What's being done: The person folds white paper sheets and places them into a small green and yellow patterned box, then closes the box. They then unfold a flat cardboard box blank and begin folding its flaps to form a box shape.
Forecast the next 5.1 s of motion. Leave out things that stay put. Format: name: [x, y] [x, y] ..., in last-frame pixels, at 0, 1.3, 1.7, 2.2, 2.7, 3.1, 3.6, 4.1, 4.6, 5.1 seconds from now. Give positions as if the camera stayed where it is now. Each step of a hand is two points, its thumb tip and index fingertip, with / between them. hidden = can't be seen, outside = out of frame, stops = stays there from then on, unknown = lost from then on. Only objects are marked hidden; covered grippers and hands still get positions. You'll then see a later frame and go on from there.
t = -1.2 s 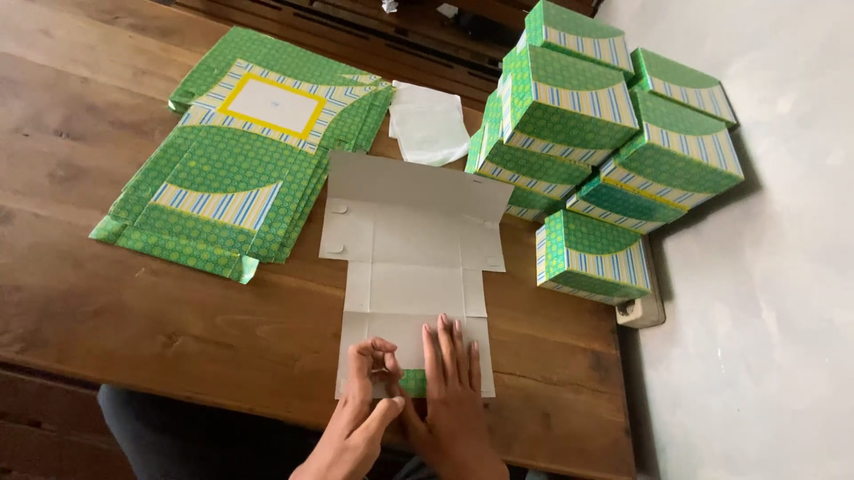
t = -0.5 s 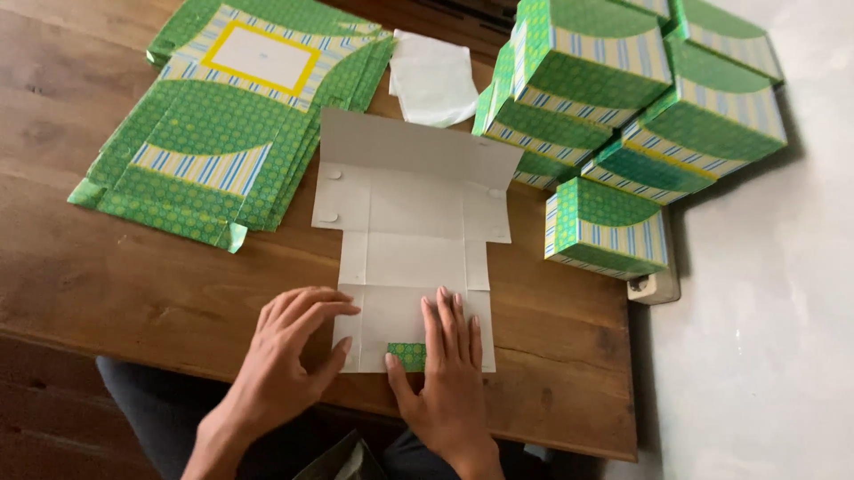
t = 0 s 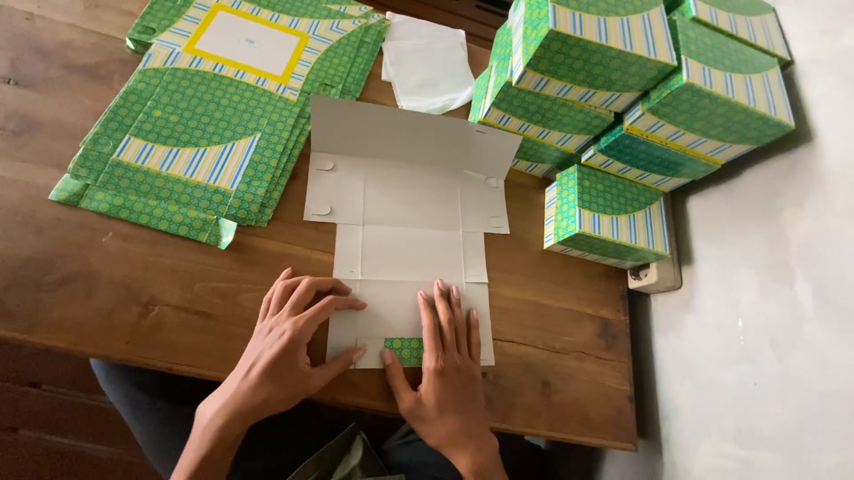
unfolded cardboard box blank with gray interior: [411, 231] [415, 234] [415, 234] [416, 234] [416, 233] [418, 242] [417, 247] [422, 244] [418, 250] [414, 253]
left hand: [362, 350]/[362, 308] [365, 363]/[368, 312] [363, 362]/[369, 315] [359, 334]/[362, 304] [365, 368]/[369, 315] [362, 345]/[357, 319] [349, 384]/[371, 357] [342, 394]/[378, 388] [341, 393]/[380, 377] [345, 398]/[400, 385]
right hand: [386, 350]/[422, 292] [383, 349]/[425, 291] [383, 350]/[425, 291] [383, 351]/[426, 292] [385, 351]/[427, 291] [428, 368]/[443, 316] [493, 382]/[486, 373] [509, 368]/[485, 349] [511, 369]/[485, 358] [509, 367]/[482, 358]

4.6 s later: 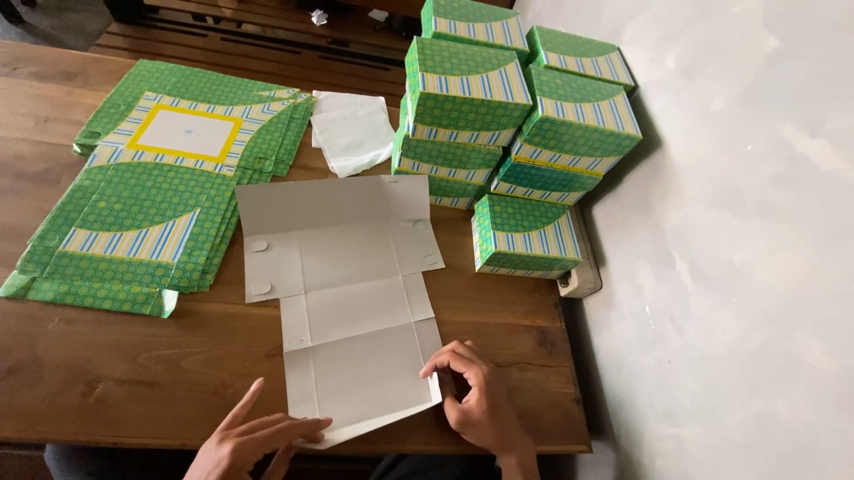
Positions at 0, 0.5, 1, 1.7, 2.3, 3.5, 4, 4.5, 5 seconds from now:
left hand: [292, 442]/[327, 417] [296, 446]/[348, 422] [308, 445]/[317, 445] [318, 439]/[339, 428] [371, 462]/[337, 472] [399, 450]/[412, 367] [402, 449]/[415, 371] stops
right hand: [452, 389]/[425, 382] [451, 387]/[422, 383] [445, 380]/[421, 382] [441, 379]/[414, 376] [442, 377]/[450, 352] [430, 390]/[442, 380] [414, 345]/[440, 329] [425, 370]/[450, 349] [436, 383]/[456, 355]

